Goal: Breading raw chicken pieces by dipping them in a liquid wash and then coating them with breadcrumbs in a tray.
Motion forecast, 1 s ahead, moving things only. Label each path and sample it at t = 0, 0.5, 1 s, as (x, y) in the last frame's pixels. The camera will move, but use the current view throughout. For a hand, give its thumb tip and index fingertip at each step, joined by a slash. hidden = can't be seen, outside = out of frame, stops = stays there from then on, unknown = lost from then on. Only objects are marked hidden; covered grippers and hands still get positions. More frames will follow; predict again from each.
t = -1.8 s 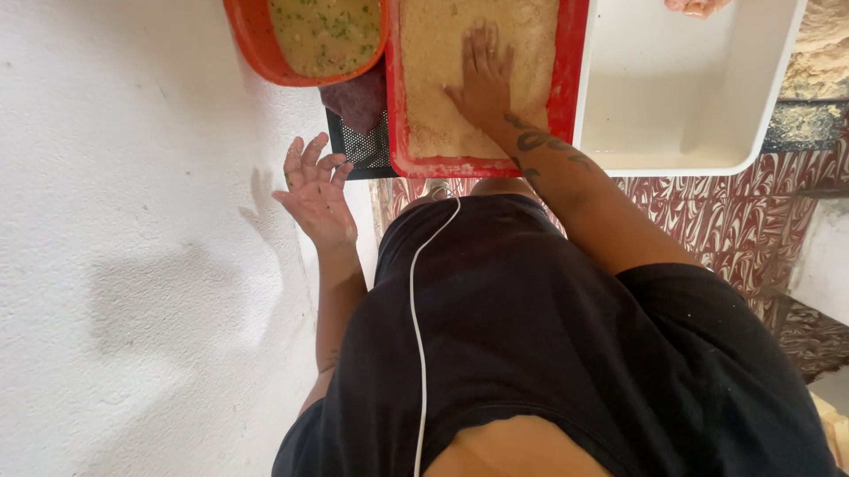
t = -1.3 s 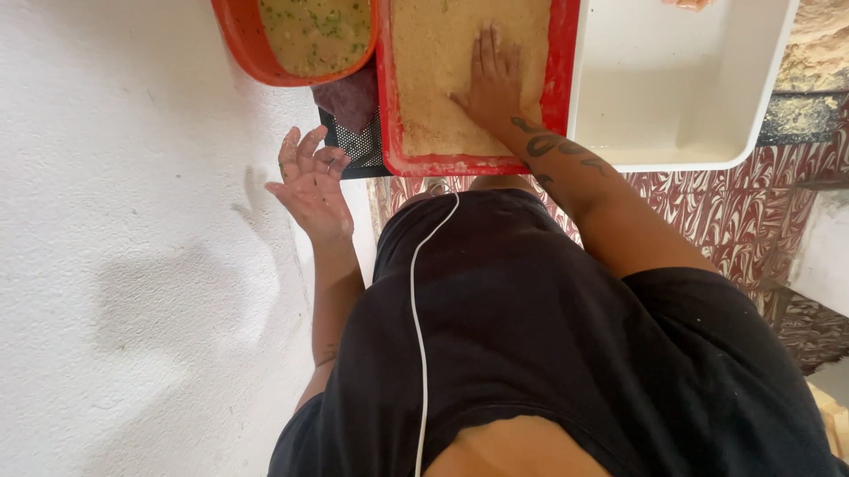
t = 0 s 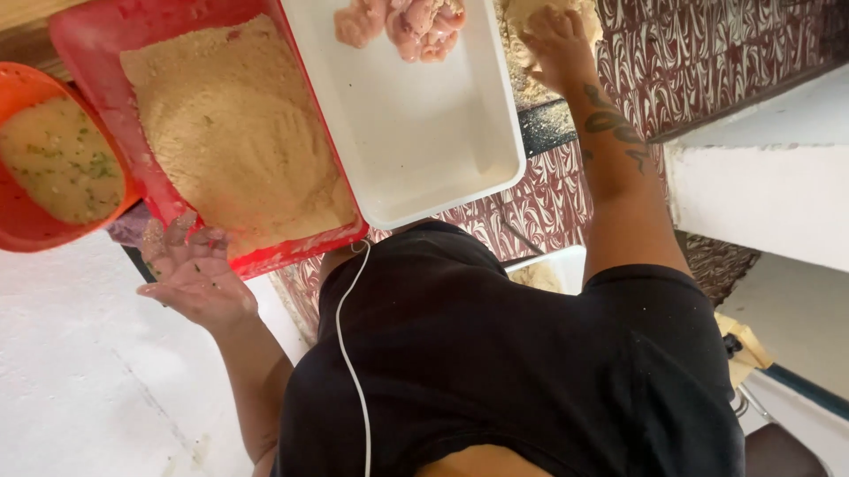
flat breaded chicken cutlet: (547, 19) (523, 6) outside
left hand: (141, 295)/(172, 225) (194, 299)/(206, 241) (209, 294)/(224, 238)
right hand: (527, 76)/(516, 29) (537, 12)/(526, 12) outside

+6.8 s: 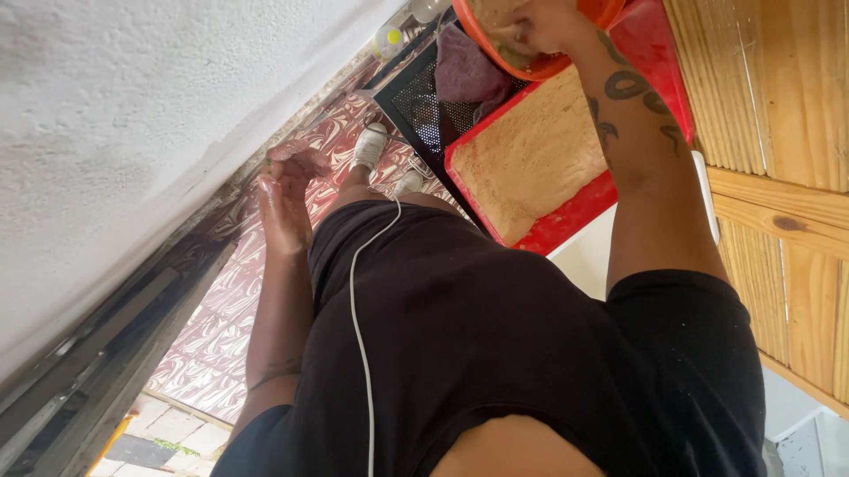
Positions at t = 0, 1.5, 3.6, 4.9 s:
flat breaded chicken cutlet: (501, 27) (513, 14) (647, 172) hidden
left hand: (262, 179)/(303, 154) (277, 147)/(309, 162) (374, 145)/(411, 135) (372, 225)/(406, 221)
right hand: (520, 32)/(506, 20) outside (655, 176)/(660, 183) unknown

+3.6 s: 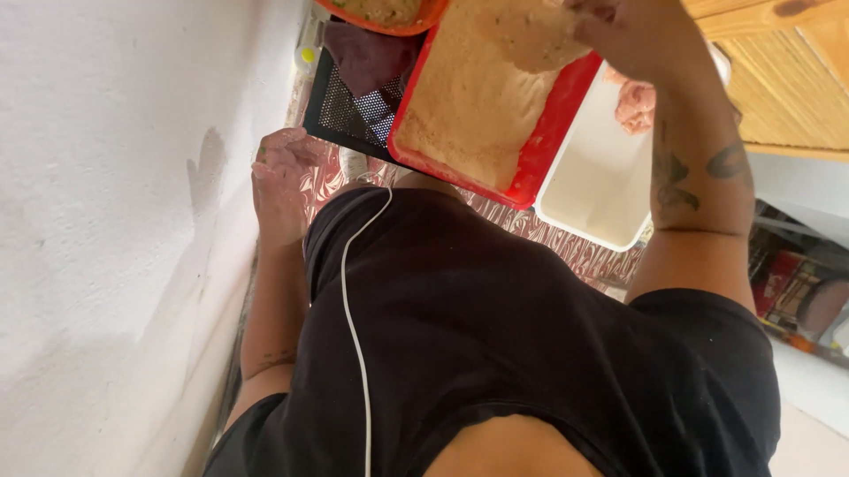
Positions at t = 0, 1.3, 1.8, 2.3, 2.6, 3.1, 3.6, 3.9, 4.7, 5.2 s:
flat breaded chicken cutlet: (537, 33) hidden hidden (510, 77) hidden hidden hidden hidden hidden hidden
left hand: (253, 169)/(302, 135) (319, 237)/(357, 214) (335, 242)/(369, 230) (353, 238)/(368, 199) (355, 214)/(377, 176) (371, 124)/(397, 118) (358, 51)/(396, 59) (359, 37)/(399, 51) outside/(391, 20) (345, 11)/(390, 32)

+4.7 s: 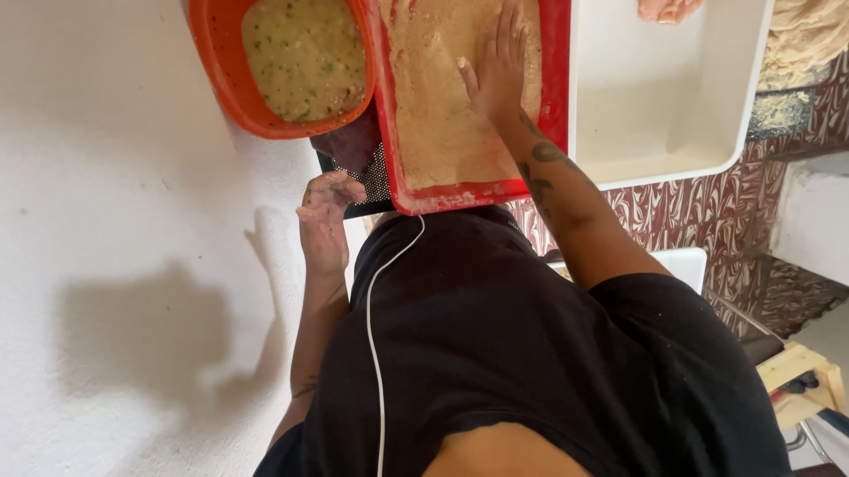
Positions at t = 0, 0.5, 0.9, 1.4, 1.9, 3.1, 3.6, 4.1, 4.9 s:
flat breaded chicken cutlet: hidden hidden hidden hidden (478, 64) (476, 87) (463, 80) stops
left hand: (297, 212)/(343, 179) (302, 216)/(348, 184) (303, 219)/(348, 185) (285, 225)/(329, 186) (285, 238)/(330, 197) (269, 267)/(311, 217) (269, 253)/(316, 207) (283, 252)/(327, 210) (285, 256)/(326, 215)
right hand: (458, 64)/(493, 15) (472, 78)/(512, 25) (450, 55)/(495, 8) (412, 80)/(433, 24) (462, 54)/(497, 17) (476, 80)/(482, 39) (486, 84)/(477, 65) (448, 157)/(427, 141) (405, 113)/(404, 75)

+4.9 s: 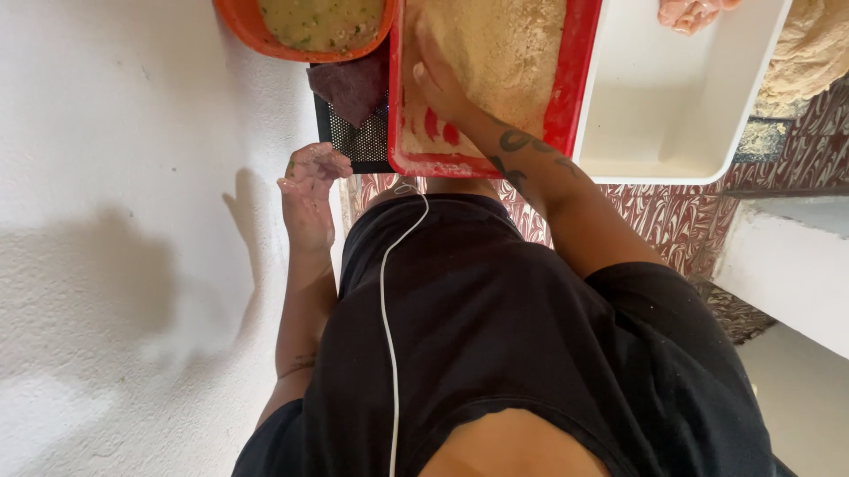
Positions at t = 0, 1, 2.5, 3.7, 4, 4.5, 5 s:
flat breaded chicken cutlet: (501, 46) (501, 46) (501, 46) (501, 46) (488, 62) (482, 59) (480, 57)
left hand: (279, 183)/(328, 150) (261, 189)/(309, 153) (266, 195)/(314, 160) (272, 189)/(324, 153) (273, 189)/(324, 155) (271, 189)/(321, 154) (264, 189)/(314, 156)
right hand: (418, 66)/(423, 25) (470, 51)/outside (453, 30)/outside (496, 75)/(536, 51) (505, 59)/(545, 56) (507, 79)/(505, 50) (487, 54)/(483, 44)

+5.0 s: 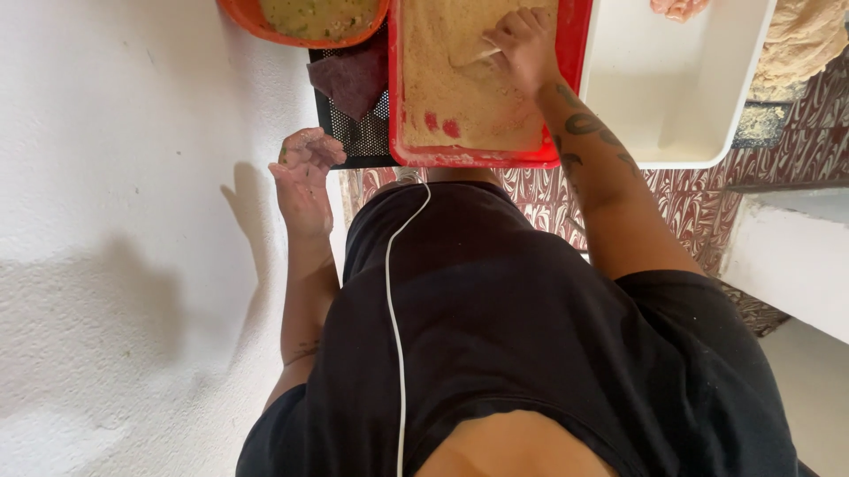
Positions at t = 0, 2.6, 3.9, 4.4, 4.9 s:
flat breaded chicken cutlet: (480, 40) hidden (570, 322) (590, 315) (609, 309)
left hand: (271, 167)/(319, 136) (596, 123)/(598, 136) (608, 220)/(585, 222) (579, 202)/(562, 211) (600, 235)/(573, 233)

